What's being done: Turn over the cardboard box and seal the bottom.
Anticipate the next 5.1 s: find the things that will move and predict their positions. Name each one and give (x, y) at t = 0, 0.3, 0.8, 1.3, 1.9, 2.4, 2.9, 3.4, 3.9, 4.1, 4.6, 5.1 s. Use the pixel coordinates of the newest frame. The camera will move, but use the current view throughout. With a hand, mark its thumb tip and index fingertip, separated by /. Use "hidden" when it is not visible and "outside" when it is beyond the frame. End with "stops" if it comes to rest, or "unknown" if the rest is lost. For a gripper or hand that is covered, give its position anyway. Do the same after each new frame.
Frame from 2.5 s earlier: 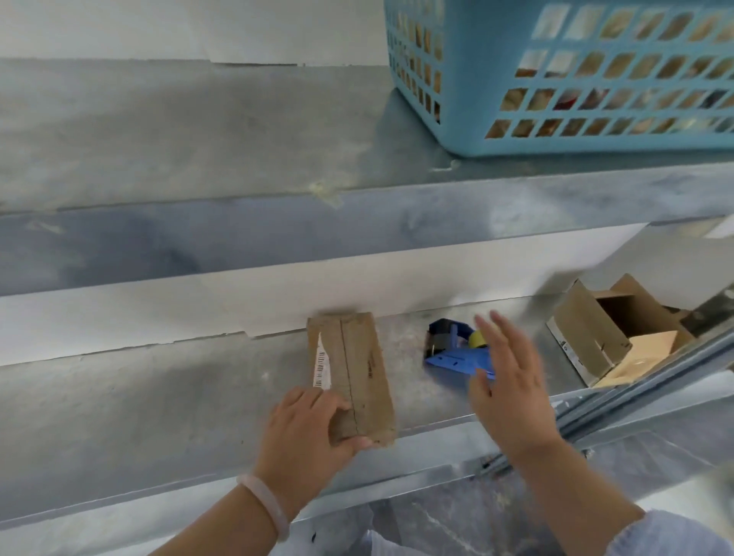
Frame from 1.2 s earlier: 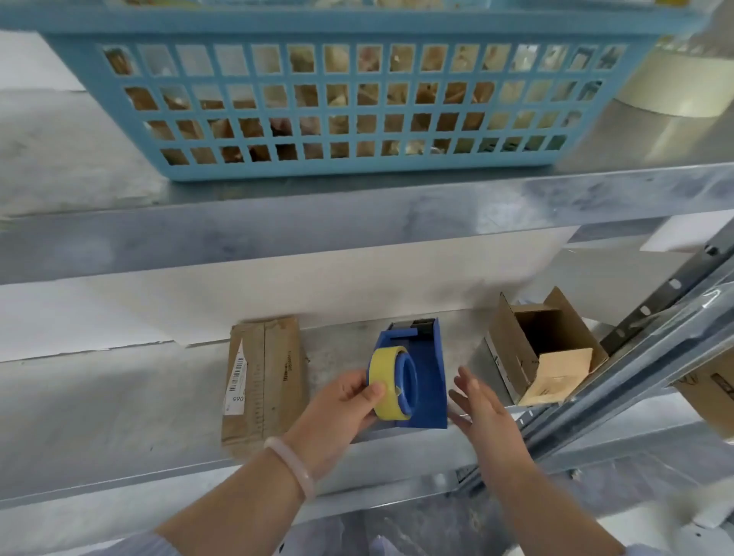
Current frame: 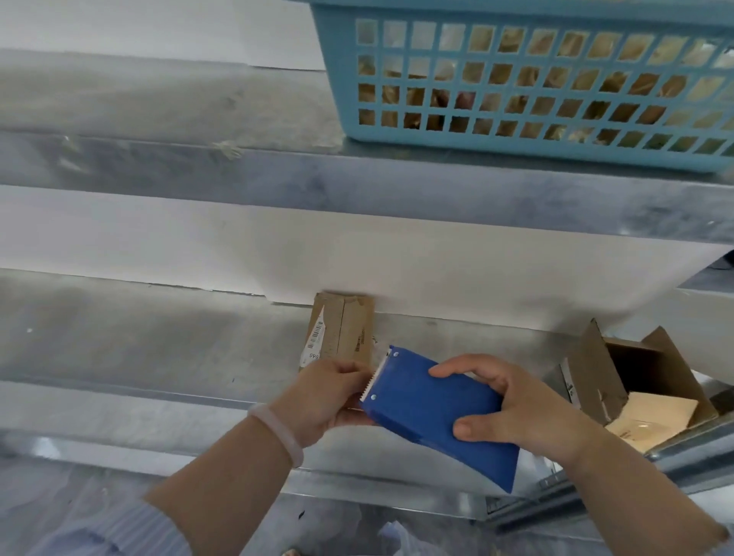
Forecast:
blue tape dispenser with a yellowish tape roll: (442, 413) (440, 414) (452, 419) (453, 418) (427, 417) (455, 424) (451, 424) (397, 429) (391, 430) (393, 430) (448, 372) (466, 356)
left hand: (373, 377)/(389, 381) (348, 365)/(351, 374) (292, 366)/(295, 374) (282, 381)/(286, 386) (285, 377)/(273, 346) (373, 374)/(381, 337) (370, 373)/(379, 336) (370, 372)/(374, 332) (366, 363)/(374, 330) stops
right hand: (453, 432)/(432, 374) (453, 437)/(422, 376) (465, 441)/(432, 380) (455, 438)/(432, 387) (421, 432)/(404, 384) (456, 443)/(436, 392) (434, 433)/(415, 390) (386, 399)/(381, 391) (378, 403)/(378, 389) (380, 403)/(383, 388) (444, 364)/(432, 329) (464, 403)/(444, 352)

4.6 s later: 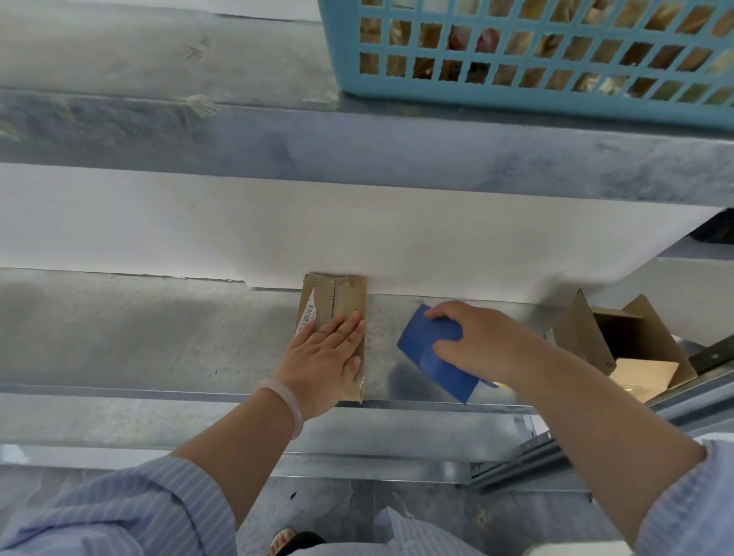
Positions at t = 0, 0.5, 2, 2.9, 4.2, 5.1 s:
small cardboard box with a torn white barcode label: (331, 334) (331, 334) (328, 334) (328, 331) (337, 351) (351, 350)
blue tape dispenser with a yellowish tape roll: (442, 351) (457, 333) (445, 341) stops
left hand: (358, 350)/(363, 312) (355, 350)/(362, 312) (300, 351)/(297, 330) (308, 353)/(307, 329) (322, 391)/(309, 321) (353, 389)/(323, 333)
right hand: (439, 344)/(424, 309) (456, 379)/(435, 331) (354, 360)/(361, 334) (341, 353)/(359, 330) (382, 356)/(363, 321) (368, 358)/(371, 343)

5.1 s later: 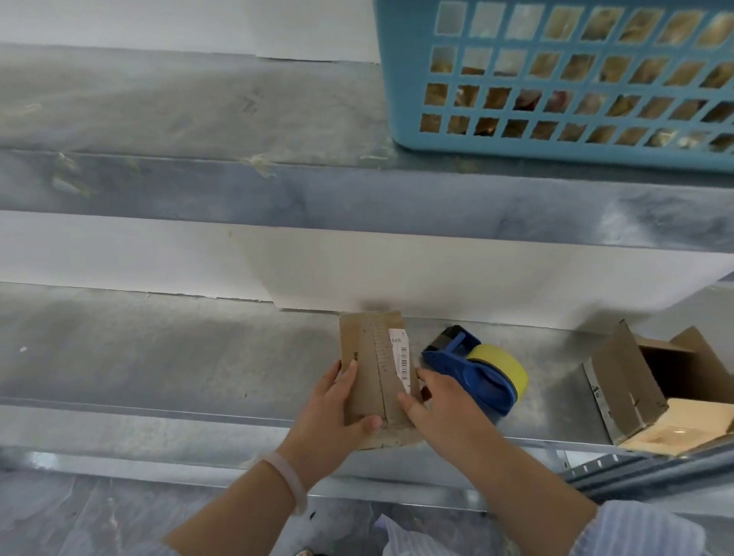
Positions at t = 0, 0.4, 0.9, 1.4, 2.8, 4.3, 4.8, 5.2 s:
small cardboard box with a torn white barcode label: (380, 377) (380, 364) stops
blue tape dispenser with a yellowish tape roll: (476, 370) (474, 368) (486, 384) (524, 390) (477, 448) (540, 435) (512, 427) (488, 425)
left hand: (382, 419)/(351, 359) (375, 395)/(366, 347) (496, 396)/(473, 376) (503, 406)/(493, 388) (397, 397)/(413, 403) (326, 383)/(328, 387) (322, 404)/(324, 406) (336, 404)/(321, 380)
right hand: (398, 387)/(400, 370) (507, 370)/(503, 355) (494, 426)/(472, 384) (580, 402)/(564, 381) (495, 468)/(459, 401) (567, 463)/(512, 394) (510, 446)/(477, 395) (484, 441)/(456, 392)

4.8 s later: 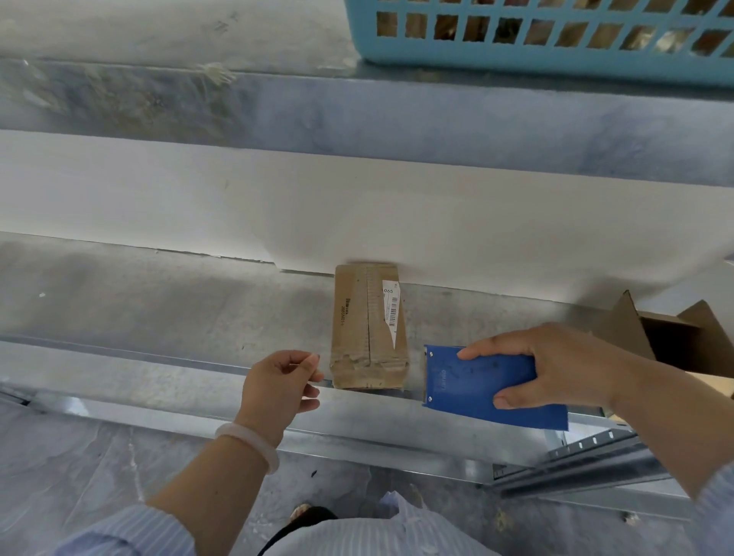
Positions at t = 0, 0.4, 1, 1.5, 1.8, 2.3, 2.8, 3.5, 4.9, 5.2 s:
blue tape dispenser with a yellowish tape roll: (495, 386) (473, 384) (461, 388) (481, 395) (489, 393) (460, 390) (420, 390) (440, 375) (439, 365) (492, 335)
left hand: (314, 357)/(315, 359) (328, 359)/(315, 336) (340, 321)/(340, 302) (392, 347)/(401, 311) (391, 347)/(400, 309) (392, 348)/(399, 309) (391, 347)/(397, 307) (393, 345)/(395, 305) (391, 345)/(395, 305) (388, 338)/(392, 302)
right hand: (491, 403)/(462, 351) (466, 398)/(442, 349) (452, 400)/(432, 349) (482, 411)/(460, 357) (492, 409)/(466, 353) (437, 390)/(417, 345) (403, 369)/(405, 348) (416, 382)/(403, 342) (415, 358)/(419, 332) (496, 334)/(480, 294)

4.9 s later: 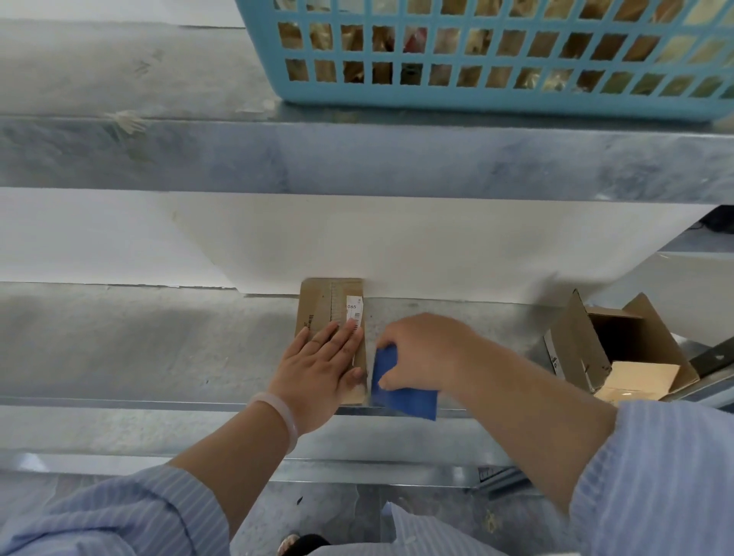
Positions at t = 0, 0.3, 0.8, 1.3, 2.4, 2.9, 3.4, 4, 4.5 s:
small cardboard box with a torn white barcode label: (330, 337) (330, 337) (330, 337) (330, 337) (332, 336) (334, 335) (318, 346) (302, 364) (304, 364)
blue tape dispenser with a yellowish tape roll: (405, 381) (456, 344) (447, 353) stops
left hand: (357, 366)/(359, 323) (354, 358)/(356, 321) (327, 342)/(349, 326) (326, 361)/(288, 329) (309, 372)/(292, 335) (305, 354)/(304, 336) (295, 389)/(293, 358) (277, 340)/(263, 305) (269, 324)/(269, 315)
right hand: (381, 377)/(384, 349) (458, 344)/(441, 305) (429, 408)/(424, 359) (369, 385)/(384, 343) (351, 373)/(364, 340) (350, 360)/(360, 341) (361, 354)/(351, 339) (316, 371)/(347, 323) (329, 352)/(362, 309)

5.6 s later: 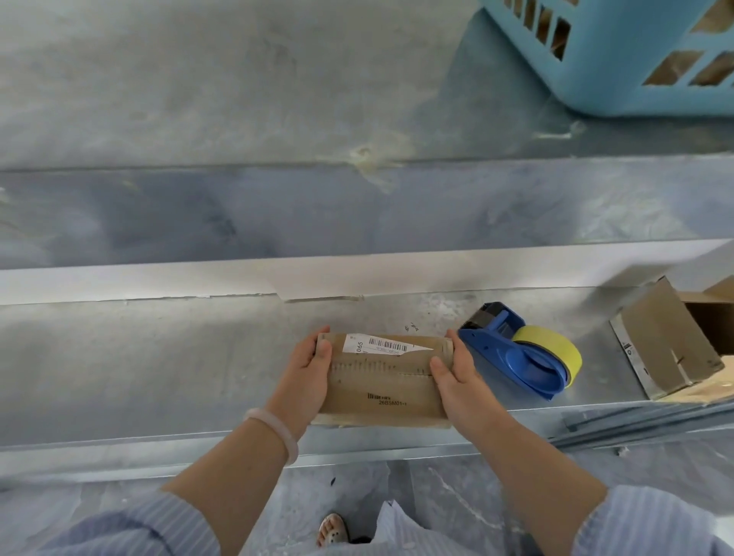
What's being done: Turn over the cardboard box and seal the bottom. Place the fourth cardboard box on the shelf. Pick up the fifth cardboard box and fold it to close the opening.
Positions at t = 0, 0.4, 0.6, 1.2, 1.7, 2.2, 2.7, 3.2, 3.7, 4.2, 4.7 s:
small cardboard box with a torn white barcode label: (383, 379) (384, 394) (353, 403) outside outside outside outside outside outside hidden hidden
left hand: (324, 335)/(332, 324) (332, 378)/(345, 357) (298, 396)/(274, 358) outside outside outside outside outside outside outside (608, 546)/(663, 490)
right hand: (431, 353)/(449, 326) (439, 360)/(438, 351) (407, 346)/(417, 317) outside outside outside outside outside outside outside outside

